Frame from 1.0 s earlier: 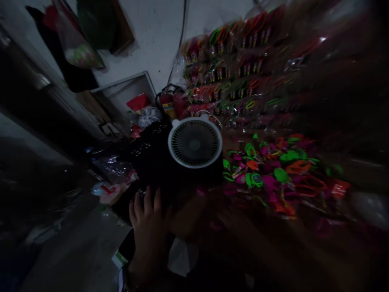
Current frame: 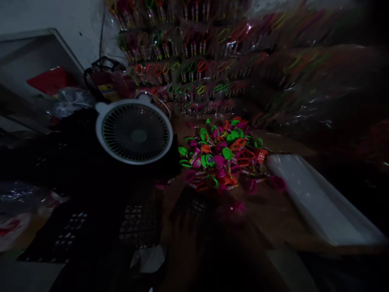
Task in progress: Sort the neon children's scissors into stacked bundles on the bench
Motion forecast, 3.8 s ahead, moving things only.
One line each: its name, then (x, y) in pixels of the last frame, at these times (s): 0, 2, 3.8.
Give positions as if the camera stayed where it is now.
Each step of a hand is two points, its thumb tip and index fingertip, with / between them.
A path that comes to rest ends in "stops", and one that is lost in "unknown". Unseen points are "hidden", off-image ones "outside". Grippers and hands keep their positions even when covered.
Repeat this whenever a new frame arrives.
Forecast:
black perforated tray: (196, 211) (210, 214) (210, 214)
pink toy watch: (236, 211) (185, 199) (184, 198)
left hand: (196, 224)/(195, 206) (184, 208)/(183, 192) (185, 209)/(187, 196)

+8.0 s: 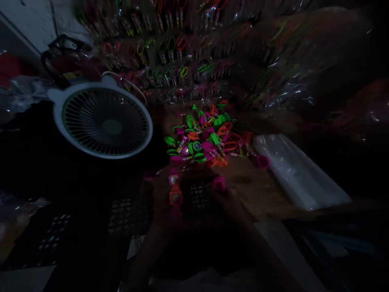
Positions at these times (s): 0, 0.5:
pink toy watch: (219, 185) (194, 167)
left hand: (180, 214)/(178, 207) (186, 187)/(185, 181)
right hand: (210, 189)/(209, 188) (185, 177)/(186, 175)

